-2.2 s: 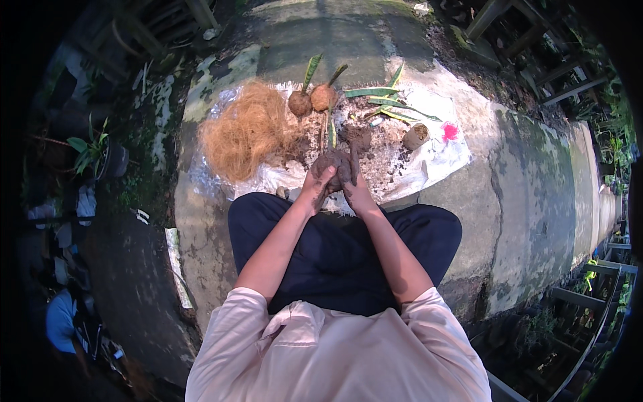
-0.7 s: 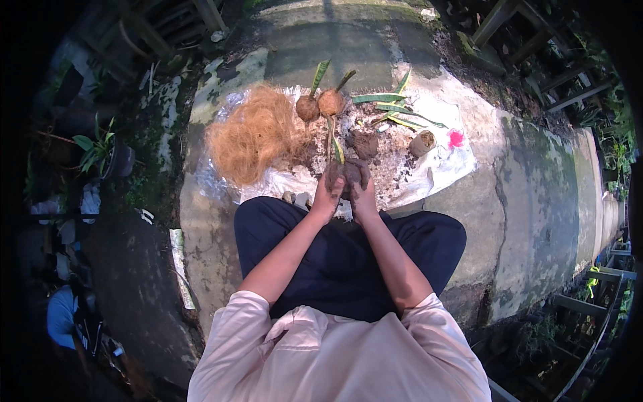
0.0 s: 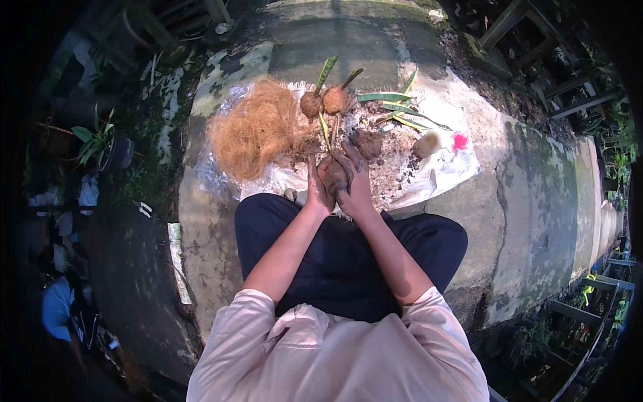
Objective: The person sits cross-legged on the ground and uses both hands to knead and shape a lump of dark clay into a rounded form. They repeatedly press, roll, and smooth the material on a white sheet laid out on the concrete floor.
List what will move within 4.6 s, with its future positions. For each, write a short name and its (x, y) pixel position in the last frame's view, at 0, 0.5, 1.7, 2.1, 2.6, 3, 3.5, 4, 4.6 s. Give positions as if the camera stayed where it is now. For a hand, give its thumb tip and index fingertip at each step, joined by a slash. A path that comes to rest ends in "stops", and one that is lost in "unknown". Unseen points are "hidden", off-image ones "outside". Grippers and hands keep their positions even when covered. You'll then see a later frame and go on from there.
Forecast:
left hand: (311, 156)/(336, 152) (322, 162)/(346, 162) (297, 163)/(323, 159) (306, 152)/(338, 152) (306, 158)/(340, 163) (306, 157)/(335, 163) (304, 160)/(337, 163) (309, 161)/(341, 165) (326, 157)/(342, 160)
right hand: (334, 179)/(334, 154) (334, 182)/(337, 151) (329, 193)/(339, 167) (327, 180)/(335, 155) (331, 188)/(338, 161) (320, 187)/(327, 167) (329, 190)/(332, 171) (331, 187)/(335, 167) (339, 179)/(339, 157)

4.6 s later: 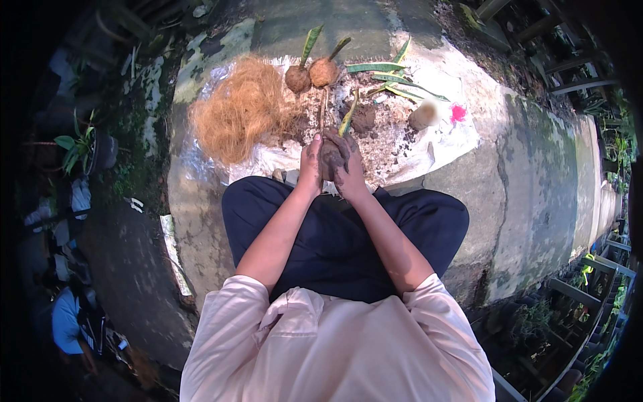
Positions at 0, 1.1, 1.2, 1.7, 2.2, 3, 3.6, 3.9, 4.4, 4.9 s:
clay ball with snake plant leaf: (332, 156) (325, 142) (327, 142) (330, 156) (331, 145) (340, 150) (343, 144) (309, 151) (306, 130) (304, 132)
left hand: (314, 134)/(332, 136) (270, 137)/(304, 112) (275, 141)/(301, 110) (296, 172)/(309, 116) (277, 153)/(307, 111) (279, 146)/(303, 99) (313, 121)/(348, 121) (282, 127)/(315, 125) (277, 110)/(309, 106) (272, 114)/(306, 107)
right hand: (328, 157)/(327, 133) (352, 128)/(333, 115) (350, 121)/(332, 113) (356, 128)/(328, 131) (358, 132)/(333, 114) (357, 141)/(347, 126) (332, 148)/(345, 108) (337, 153)/(349, 124) (352, 156)/(359, 131) (353, 129)/(372, 111)

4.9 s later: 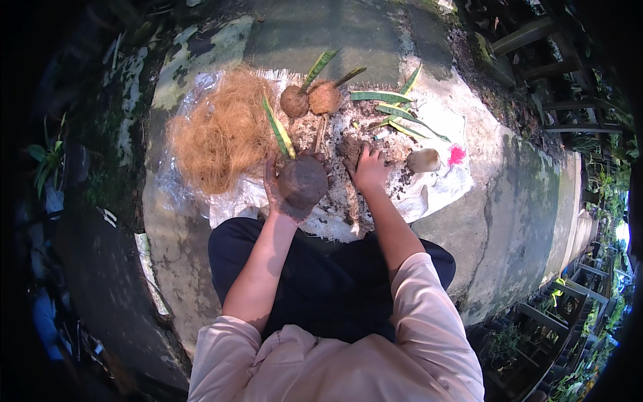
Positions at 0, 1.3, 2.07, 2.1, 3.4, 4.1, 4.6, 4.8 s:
clay ball with snake plant leaf: (302, 181) (297, 174) (293, 172) (294, 172) (302, 183) stops
rough lump of dark clay: (354, 153) (386, 157) (498, 115) (491, 117) (362, 185) (375, 182) (365, 181) (367, 182)
left hand: (266, 154)/(307, 152) (265, 156)/(298, 149) (264, 156)/(293, 147) (264, 156)/(293, 147) (274, 163)/(304, 158) (273, 166)/(298, 160) (274, 165)/(305, 160) (273, 165)/(304, 160)
right hand: (348, 163)/(370, 145) (376, 172)/(391, 145) (494, 129)/(497, 109) (485, 132)/(489, 112) (357, 197)/(355, 170) (370, 186)/(377, 167) (364, 193)/(375, 179) (368, 194)/(377, 182)

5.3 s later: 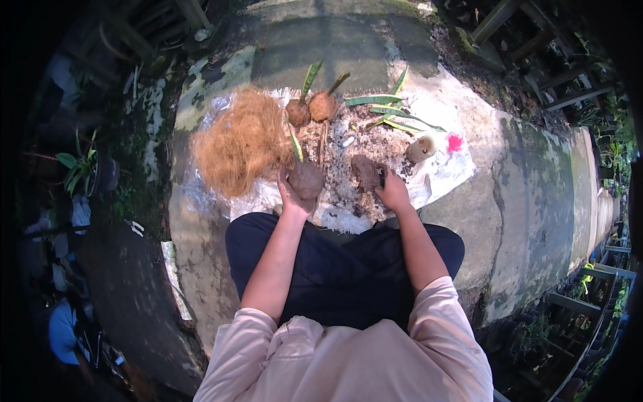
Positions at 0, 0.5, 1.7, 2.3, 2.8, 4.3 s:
rough lump of dark clay: (367, 172) (365, 172) (374, 168) (384, 168) (372, 169) (373, 168)
right hand: (376, 188)/(382, 166) (362, 186)/(377, 165) (373, 178)/(375, 168) (382, 169)/(389, 159) (375, 178)/(383, 167) (369, 180)/(375, 164)

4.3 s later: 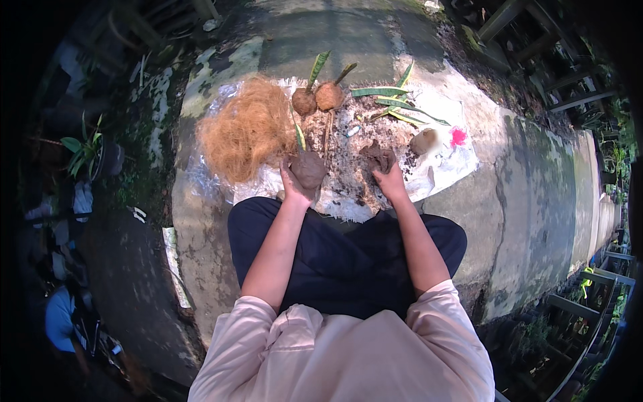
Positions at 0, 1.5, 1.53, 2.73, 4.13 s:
clay ball with snake plant leaf: (307, 169) (305, 172) (305, 172) (310, 167) (294, 159)
rough lump of dark clay: (378, 158) (393, 186) (393, 186) (388, 170) (373, 173)
left hand: (285, 155)/(306, 150) (283, 159)/(303, 154) (283, 159)/(303, 154) (288, 152)/(307, 148) (266, 151)/(287, 143)
right hand: (373, 169)/(379, 154) (362, 188)/(357, 178) (363, 187)/(358, 178) (380, 166)/(384, 154) (363, 165)/(363, 158)

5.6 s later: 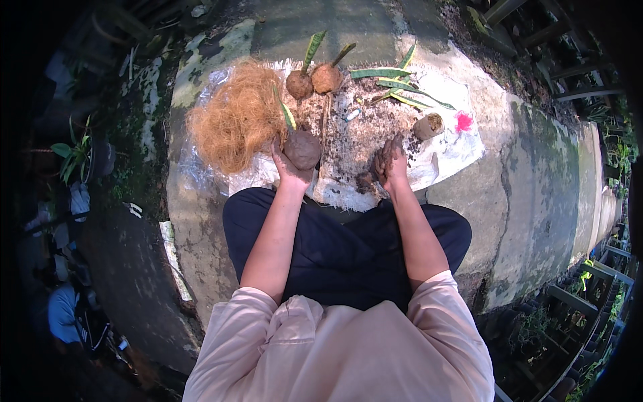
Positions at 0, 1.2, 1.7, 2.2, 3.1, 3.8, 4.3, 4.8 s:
clay ball with snake plant leaf: (302, 149) (303, 149) (301, 150) (310, 152) (315, 162) (361, 178) (359, 163) (339, 174)
small piece of dark clay: (385, 159) (371, 147) (362, 153) (354, 142) hidden hidden hidden hidden
left hand: (272, 137)/(296, 129) (272, 137)/(298, 129) (273, 137)/(297, 129) (280, 135)/(311, 128) (283, 144)/(310, 142) (367, 195)/(366, 152) (367, 167)/(339, 139) (356, 180)/(334, 152)
right hand: (399, 138)/(387, 150) (369, 149)/(373, 131) (362, 155)/(362, 142) (353, 139)/(349, 128) (328, 149)/(325, 137) (389, 146)/(354, 132) (420, 168)/(373, 135) (358, 169)/(343, 143)

